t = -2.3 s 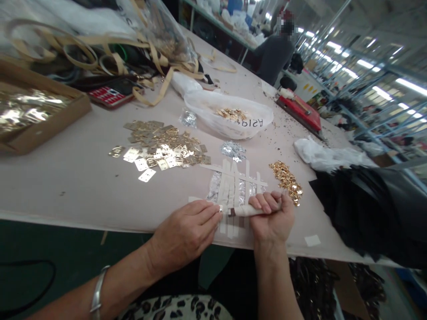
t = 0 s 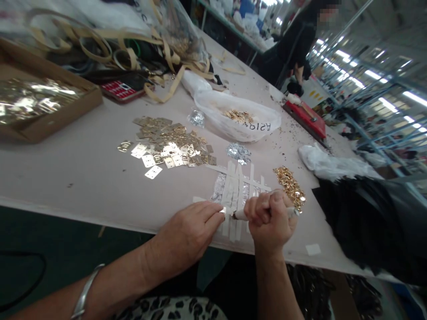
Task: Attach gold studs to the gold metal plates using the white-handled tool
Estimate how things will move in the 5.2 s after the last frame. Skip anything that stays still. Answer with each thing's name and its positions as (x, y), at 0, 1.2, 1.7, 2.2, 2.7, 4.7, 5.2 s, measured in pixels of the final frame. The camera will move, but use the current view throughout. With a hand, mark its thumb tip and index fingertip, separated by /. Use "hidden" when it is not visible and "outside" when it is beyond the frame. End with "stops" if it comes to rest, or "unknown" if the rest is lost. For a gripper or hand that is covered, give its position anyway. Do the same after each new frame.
white-handled tool: (260, 213) (249, 215) (252, 213) (247, 208) hidden (279, 209) (279, 209)
left hand: (215, 224)/(224, 222) (217, 237)/(226, 225) (216, 235)/(223, 226) (211, 234)/(210, 237) (218, 214)/(226, 207) unknown
right hand: (271, 191)/(268, 212) (282, 196)/(275, 210) (270, 196)/(260, 215) (256, 185)/(255, 209) (254, 209)/(260, 204) (247, 198)/(241, 208) (225, 206)/(228, 201)

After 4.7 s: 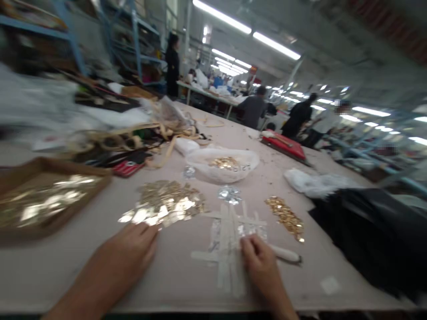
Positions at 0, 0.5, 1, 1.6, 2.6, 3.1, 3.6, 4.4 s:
gold metal plate: hidden hidden (213, 244) (220, 258) (222, 261) (221, 261) (221, 261) (219, 264)
gold stud: hidden hidden (235, 239) (221, 256) hidden hidden hidden hidden
small silver washer: hidden hidden hidden hidden hidden (231, 195) (233, 213) (219, 257)
right hand: (242, 240)/(240, 253) (224, 254)/(227, 247) (237, 246)/(231, 244) (227, 260)/(222, 259) (241, 203)/(236, 199) (236, 201)/(230, 198) (234, 214)/(231, 210) (226, 263)/(219, 259)

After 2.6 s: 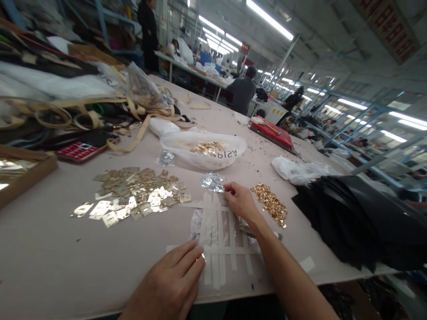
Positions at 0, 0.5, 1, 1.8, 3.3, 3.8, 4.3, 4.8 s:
white-handled tool: (260, 230) (260, 230) (260, 230) (260, 230) (229, 248) (227, 248) (227, 252) (216, 259)
small silver washer: hidden (217, 184) (218, 204) (199, 252) hidden hidden hidden hidden
right hand: (227, 193)/(222, 189) (222, 190)/(216, 188) (218, 205)/(216, 201) (207, 258)/(200, 254) (252, 217)/(252, 239) (246, 220)/(243, 245) (251, 222)/(248, 247) (201, 248)/(210, 273)

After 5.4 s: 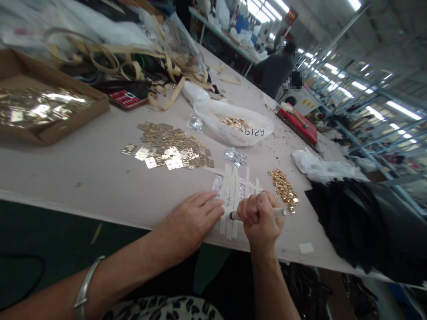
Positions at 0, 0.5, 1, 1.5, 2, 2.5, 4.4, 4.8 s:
white-handled tool: (257, 214) (271, 229) (249, 213) (244, 210) (236, 216) (244, 208) (262, 207) (262, 207)
gold metal plate: hidden hidden hidden hidden hidden hidden (179, 162) (192, 184)
left hand: (212, 219)/(222, 218) (225, 230)/(218, 233) (217, 226)/(224, 221) (215, 226)/(222, 221) (216, 227)/(222, 219) (210, 223)/(208, 230) (177, 163)/(173, 167) (199, 176)/(193, 180)
right hand: (264, 192)/(264, 215) (287, 211)/(280, 231) (274, 197)/(272, 210) (272, 193)/(267, 210) (224, 201)/(227, 217) (237, 189)/(240, 210) (277, 192)/(272, 192) (272, 196)/(273, 200)

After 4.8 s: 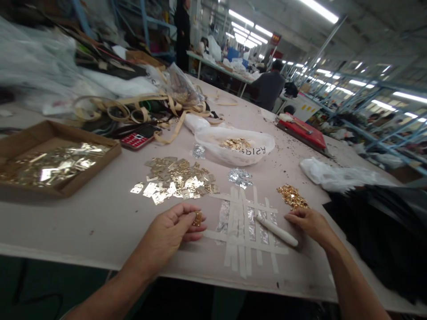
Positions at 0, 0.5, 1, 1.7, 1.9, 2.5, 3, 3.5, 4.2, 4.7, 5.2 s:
gold metal plate: (197, 219) (212, 230) (224, 240) (230, 241) (235, 244) (229, 241) (227, 241) stops
gold stud: (287, 216) (285, 216) (226, 234) (230, 237) hidden hidden hidden hidden hidden hidden hidden
small silver washer: hidden hidden hidden hidden hidden hidden hidden (242, 186) (253, 190) (235, 228) (227, 241)
left hand: (204, 211)/(199, 213) (219, 222)/(213, 224) (231, 233)/(225, 234) (235, 245)/(231, 244) (236, 246)/(236, 250) (220, 255)/(233, 247) (222, 258)/(232, 248) (224, 259)/(232, 246) (226, 264)/(233, 250) (223, 263)/(231, 250) (223, 265)/(229, 250)
right hand: (286, 216)/(288, 221) (286, 213)/(284, 215) (233, 242)/(227, 238) (235, 243)/(231, 244) (240, 245)/(235, 240) (239, 249)/(233, 245) (247, 188)/(241, 186) (246, 187)/(241, 188) (254, 189)/(254, 191) (238, 231)/(236, 230) (232, 245)/(226, 243)

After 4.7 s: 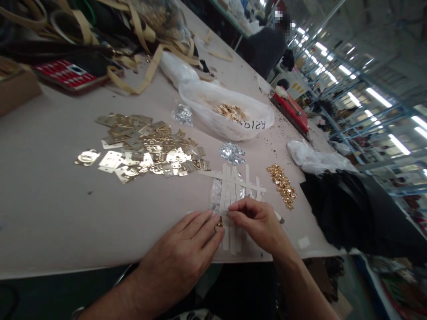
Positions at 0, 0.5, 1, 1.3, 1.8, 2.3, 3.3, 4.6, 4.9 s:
white-handled tool: (278, 217) (278, 217) (278, 217) (278, 217) (275, 208) (248, 221) (254, 224) (284, 242) (299, 255)
small silver washer: (228, 211) (218, 223) (218, 224) hidden hidden hidden hidden hidden hidden
left hand: (215, 246)/(223, 233) (214, 248)/(221, 232) (215, 247)/(221, 231) (215, 248)/(222, 232) (215, 247)/(223, 233) (216, 244)/(224, 233) (217, 247)/(224, 234) (215, 235)/(232, 229) (232, 230)/(226, 233)
right hand: (232, 214)/(229, 213) (223, 227)/(217, 225) (224, 227)/(217, 226) (224, 225)/(220, 227) (266, 203)/(266, 196) (279, 195)/(274, 212) (288, 200)/(278, 225) (291, 219)/(288, 246) (310, 233)/(305, 262)

